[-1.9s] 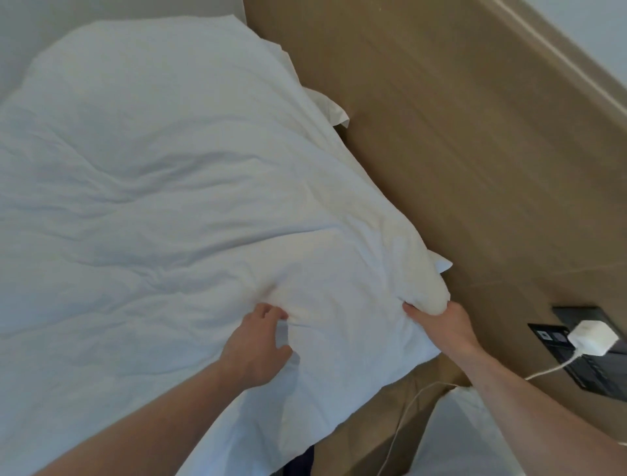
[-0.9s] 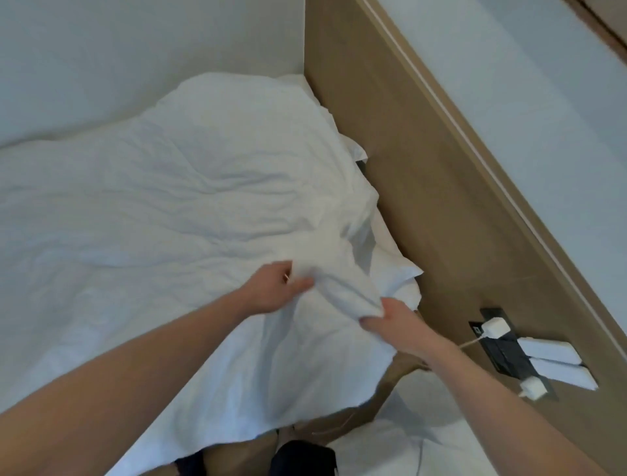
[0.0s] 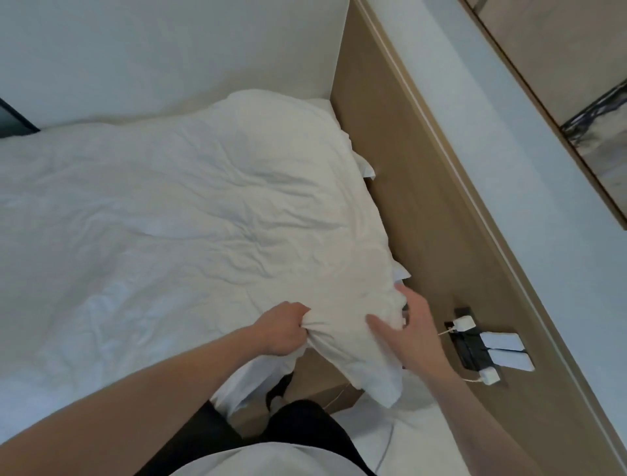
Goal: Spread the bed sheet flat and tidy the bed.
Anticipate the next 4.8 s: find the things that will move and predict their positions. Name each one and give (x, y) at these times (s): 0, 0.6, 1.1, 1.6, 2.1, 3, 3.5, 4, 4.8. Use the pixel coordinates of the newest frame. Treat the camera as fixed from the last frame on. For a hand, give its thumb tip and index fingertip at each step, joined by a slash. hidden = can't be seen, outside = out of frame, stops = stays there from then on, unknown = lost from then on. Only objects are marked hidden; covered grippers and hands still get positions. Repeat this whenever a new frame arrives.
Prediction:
white duvet: (191, 240) (109, 252) (97, 243) (150, 178) (198, 165) (160, 241) (160, 241) (160, 241) (15, 273)
left hand: (299, 332)/(305, 335) (253, 350)/(244, 324) (175, 316)/(178, 300) (180, 209)/(187, 209) (181, 85)/(169, 69) (73, 321)/(67, 308) outside (16, 413)/(3, 390) outside
right hand: (368, 315)/(392, 285) (301, 276)/(305, 286) (348, 269)/(345, 277) (352, 181)/(346, 180) (296, 62)/(299, 30) (154, 263)/(158, 241) (95, 339)/(113, 317) (76, 355)/(111, 339) (4, 344)/(18, 343)

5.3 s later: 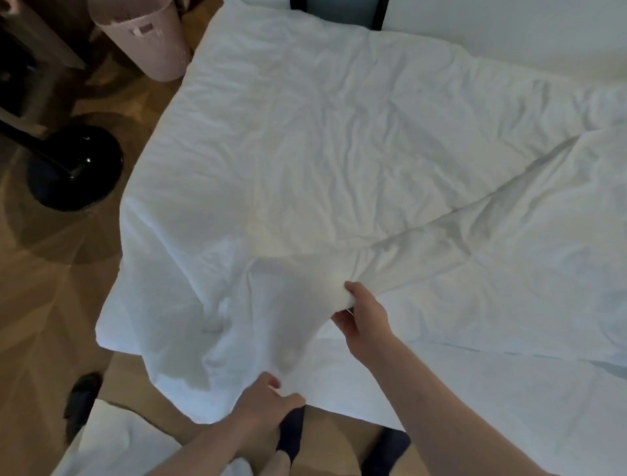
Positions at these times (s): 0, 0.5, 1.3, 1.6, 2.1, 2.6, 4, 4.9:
white duvet: (362, 201) (358, 202) (369, 200) (369, 200) (308, 202) (322, 174) (308, 165) (312, 176)
left hand: (304, 398)/(281, 386) (224, 302)/(228, 289) (232, 378)/(208, 338) (213, 367)/(174, 349) (196, 315)/(197, 320) (165, 317)/(140, 243) (135, 210)/(147, 200) (140, 204)/(135, 204)
right hand: (342, 286)/(338, 287) (349, 301)/(341, 297) (339, 318)/(344, 305) (305, 352)/(318, 335) (252, 320)/(287, 313) (185, 175)/(187, 178) (292, 192)/(293, 188) (223, 278)/(229, 248)

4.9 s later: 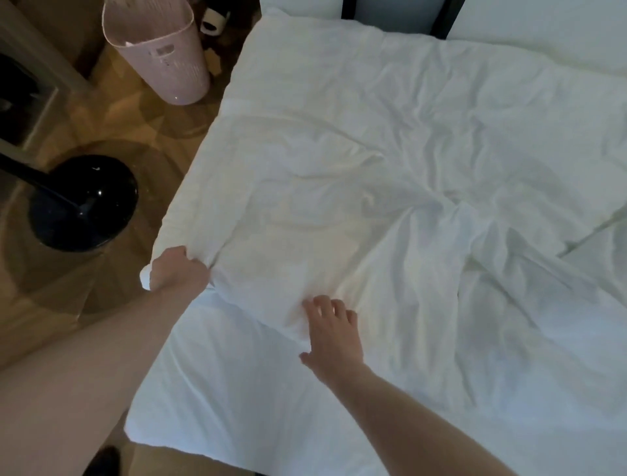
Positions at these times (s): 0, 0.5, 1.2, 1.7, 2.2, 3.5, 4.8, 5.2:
white duvet: (411, 216) (384, 216) (364, 214) (408, 222) (444, 233) (457, 283) stops
right hand: (304, 356)/(307, 312) (280, 362)/(294, 301) (299, 345)/(306, 325) (412, 269)/(461, 236) (448, 266)/(454, 272) (491, 310)/(505, 331) outside (412, 447)/(405, 466)

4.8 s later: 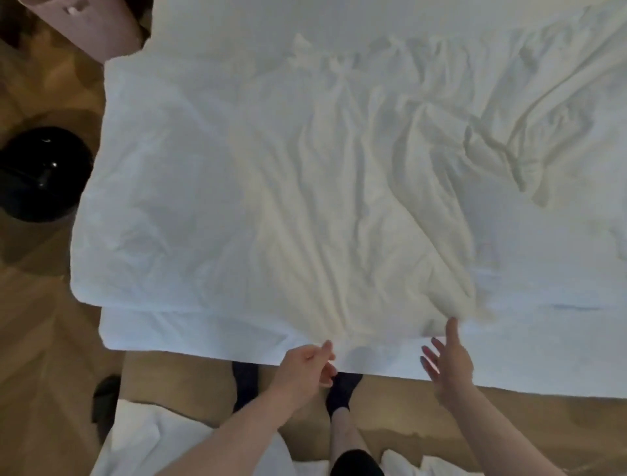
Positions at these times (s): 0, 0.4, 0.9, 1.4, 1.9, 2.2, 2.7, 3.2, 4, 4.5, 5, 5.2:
white duvet: (362, 191) (362, 191) (299, 199) (306, 211) (298, 225) (294, 228) (286, 224) (289, 236) (276, 218) (293, 217) (276, 209) (280, 214)
left hand: (331, 339)/(334, 362) (171, 282)/(169, 306) (155, 345)/(163, 357) (160, 354)/(151, 367) (155, 211)/(124, 197) (161, 216)/(149, 215) (105, 192)/(107, 198) (114, 211)/(98, 213) (48, 116)/(58, 121) (156, 222)/(137, 210) (122, 289)/(75, 309) (132, 316)/(125, 347)
right hand: (445, 317)/(435, 332) (295, 308)/(302, 328) (317, 348)/(325, 358) (328, 362)/(331, 373) (282, 199)/(314, 167) (298, 202)/(308, 197) (291, 163)/(295, 175) (276, 190)/(292, 195) (244, 69)/(241, 69) (256, 197)/(271, 173) (267, 270)/(291, 239) (282, 288)/(309, 262)

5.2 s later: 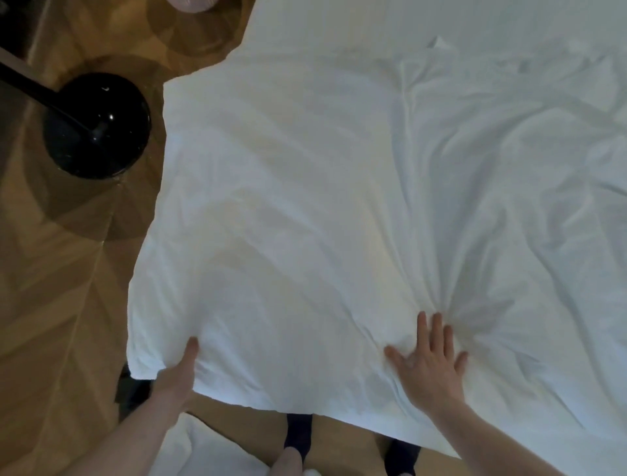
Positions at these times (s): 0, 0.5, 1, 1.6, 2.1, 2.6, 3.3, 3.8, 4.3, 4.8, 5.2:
white duvet: (392, 240) (402, 242) (455, 245) (477, 223) (477, 223) (477, 223) outside outside outside outside outside
left hand: (199, 338)/(182, 368) (170, 360)/(143, 349) (366, 446)/(380, 394) outside outside outside outside outside outside outside (573, 396)/(532, 411)
right hand: (391, 344)/(428, 314) (427, 362)/(447, 322) (502, 437)/(511, 393) outside outside outside outside outside outside outside outside

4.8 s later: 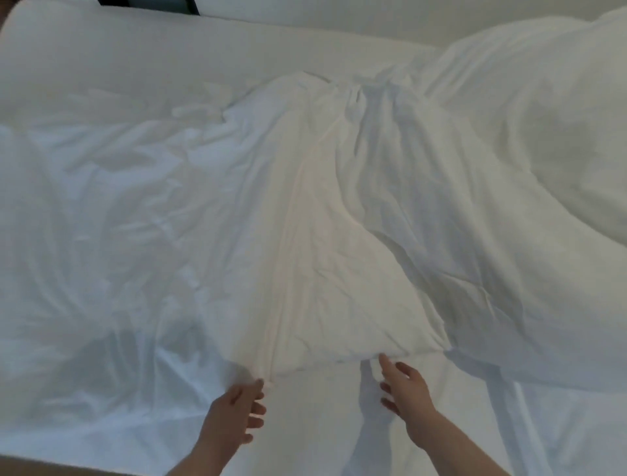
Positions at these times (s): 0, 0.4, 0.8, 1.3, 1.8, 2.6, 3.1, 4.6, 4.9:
white duvet: (313, 236) (274, 244) (222, 254) (160, 261) (155, 261) (438, 244) (532, 244) outside (563, 223)
left hand: (269, 382)/(265, 398) (162, 369)/(158, 397) (57, 411)/(59, 450) (19, 429)/(21, 456) (102, 426)/(75, 380) (516, 393)/(504, 348) outside outside outside
right hand: (377, 357)/(386, 369) (379, 354)/(388, 356) (316, 409)/(331, 415) (186, 418)/(192, 368) (197, 421)/(199, 374) outside outside outside outside

